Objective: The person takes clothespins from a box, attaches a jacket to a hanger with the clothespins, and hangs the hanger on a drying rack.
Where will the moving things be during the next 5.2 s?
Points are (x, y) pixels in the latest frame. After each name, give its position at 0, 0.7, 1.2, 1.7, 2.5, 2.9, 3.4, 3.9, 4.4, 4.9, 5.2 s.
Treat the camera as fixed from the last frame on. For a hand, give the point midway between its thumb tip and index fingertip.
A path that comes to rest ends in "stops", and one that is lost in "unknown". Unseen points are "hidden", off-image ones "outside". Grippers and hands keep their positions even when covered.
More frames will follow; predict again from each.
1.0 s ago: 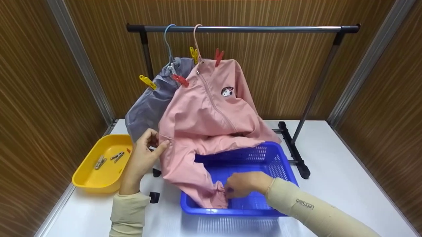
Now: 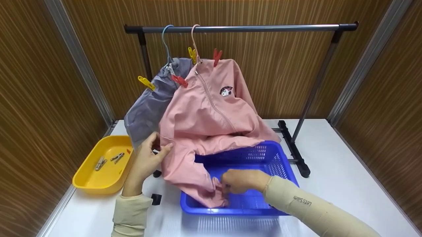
pink zip-up jacket: (210, 124) (210, 117) (213, 112) (216, 111) (215, 111) (215, 110) (212, 109) (212, 110) stops
left hand: (172, 143) (173, 142) (174, 141) (182, 148) (196, 162) (198, 164) (198, 157) (189, 151) (173, 145) (167, 147) (171, 148)
right hand: (232, 190) (239, 141) (243, 134) (242, 134) (244, 142) (238, 134) (219, 141) (228, 142) (235, 141) (235, 139) (239, 138)

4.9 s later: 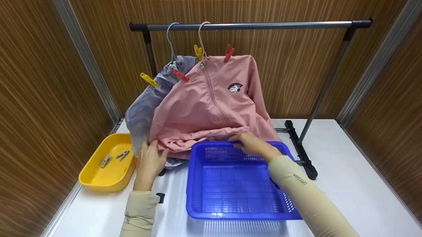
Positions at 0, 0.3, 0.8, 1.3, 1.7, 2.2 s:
left hand: (166, 144) (170, 146) (191, 148) (179, 154) (186, 151) unknown
right hand: (235, 142) (239, 142) (255, 146) (269, 152) (281, 161) unknown

